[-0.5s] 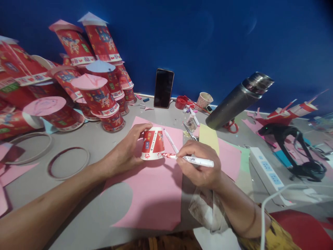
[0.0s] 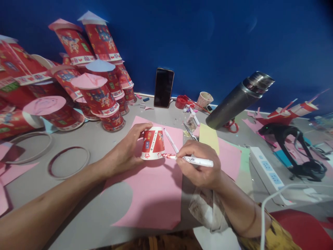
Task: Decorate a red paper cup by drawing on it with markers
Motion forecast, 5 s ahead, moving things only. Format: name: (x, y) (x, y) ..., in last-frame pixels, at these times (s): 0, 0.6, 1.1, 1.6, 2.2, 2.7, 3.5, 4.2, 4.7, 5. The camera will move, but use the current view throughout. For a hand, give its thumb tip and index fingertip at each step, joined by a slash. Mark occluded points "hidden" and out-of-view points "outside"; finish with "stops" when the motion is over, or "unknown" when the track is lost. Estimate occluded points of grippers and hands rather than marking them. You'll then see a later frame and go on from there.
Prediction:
white acrylic marker with red tip: (189, 160) (189, 159) (187, 160) (188, 159) (186, 158) (185, 159) (179, 154) (183, 157) (180, 162) (180, 163)
left hand: (155, 156)/(153, 126) (156, 156)/(154, 127) (155, 158)/(154, 128) (157, 158)/(155, 128) (158, 158)/(155, 129) (157, 159)/(154, 128) (160, 162)/(151, 129) (156, 151)/(151, 125) (153, 154)/(153, 127) (153, 153)/(154, 127)
right hand: (179, 157)/(178, 163) (179, 157)/(178, 164) (177, 157)/(177, 163) (178, 157)/(177, 163) (175, 158)/(175, 162) (176, 157)/(175, 162) (168, 154)/(168, 152) (176, 155)/(171, 155) (172, 159)/(167, 163) (172, 160)/(167, 164)

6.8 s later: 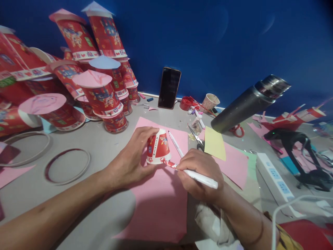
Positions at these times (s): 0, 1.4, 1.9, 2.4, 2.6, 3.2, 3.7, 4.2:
white acrylic marker with red tip: (191, 174) (199, 161) stops
left hand: (160, 160)/(162, 131) (152, 158)/(155, 128) stops
right hand: (180, 168)/(176, 173) (189, 158)/(187, 162) (187, 159)/(188, 164) (186, 160)/(186, 164) (186, 160)/(185, 165) (187, 160)/(186, 165) (186, 160)/(185, 166) (188, 158)/(188, 164)

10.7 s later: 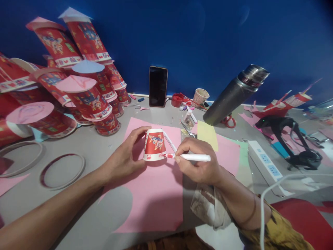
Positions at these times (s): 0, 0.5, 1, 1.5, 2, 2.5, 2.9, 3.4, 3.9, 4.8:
red paper cup with white rim: (155, 144) (152, 138) (154, 142) (148, 135) (146, 132) (146, 137) (147, 138) stops
white acrylic marker with red tip: (187, 157) (187, 143) (176, 150) (189, 138) (189, 143) (176, 155) (174, 161) (173, 160) (174, 158) (176, 159)
left hand: (144, 159)/(151, 130) (150, 155)/(145, 127) (154, 160)/(146, 124) (145, 148)/(143, 120) (141, 145)/(144, 117) (143, 151)/(146, 121) (145, 152)/(148, 123) (144, 154)/(148, 123) stops
right hand: (177, 156)/(179, 161) (176, 147)/(174, 144) (171, 150)/(165, 153) (182, 138)/(175, 136) (177, 138)/(176, 140) (162, 153)/(161, 156) (159, 157)/(158, 161) stops

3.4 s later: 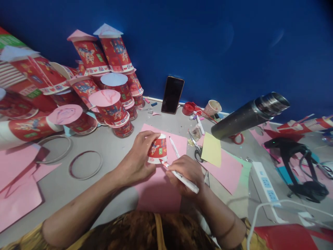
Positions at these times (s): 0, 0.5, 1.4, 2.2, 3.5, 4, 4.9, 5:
right hand: (168, 171)/(166, 173) (169, 169)/(166, 172) (170, 170)/(167, 173) (170, 170)/(169, 173) (170, 171)/(169, 175) (172, 170)/(170, 175) (173, 169)/(171, 172) (175, 169)/(172, 173)

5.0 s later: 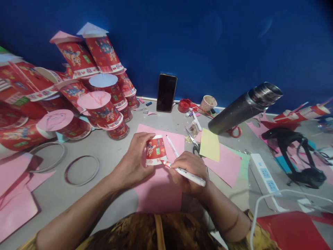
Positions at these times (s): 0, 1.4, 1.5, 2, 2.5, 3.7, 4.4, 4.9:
white acrylic marker with red tip: (183, 172) (189, 168) (189, 168) (188, 168) stops
right hand: (172, 167)/(169, 171) (178, 164)/(176, 167) (178, 164)/(175, 166) (177, 163)/(175, 168) (176, 165)/(174, 170) stops

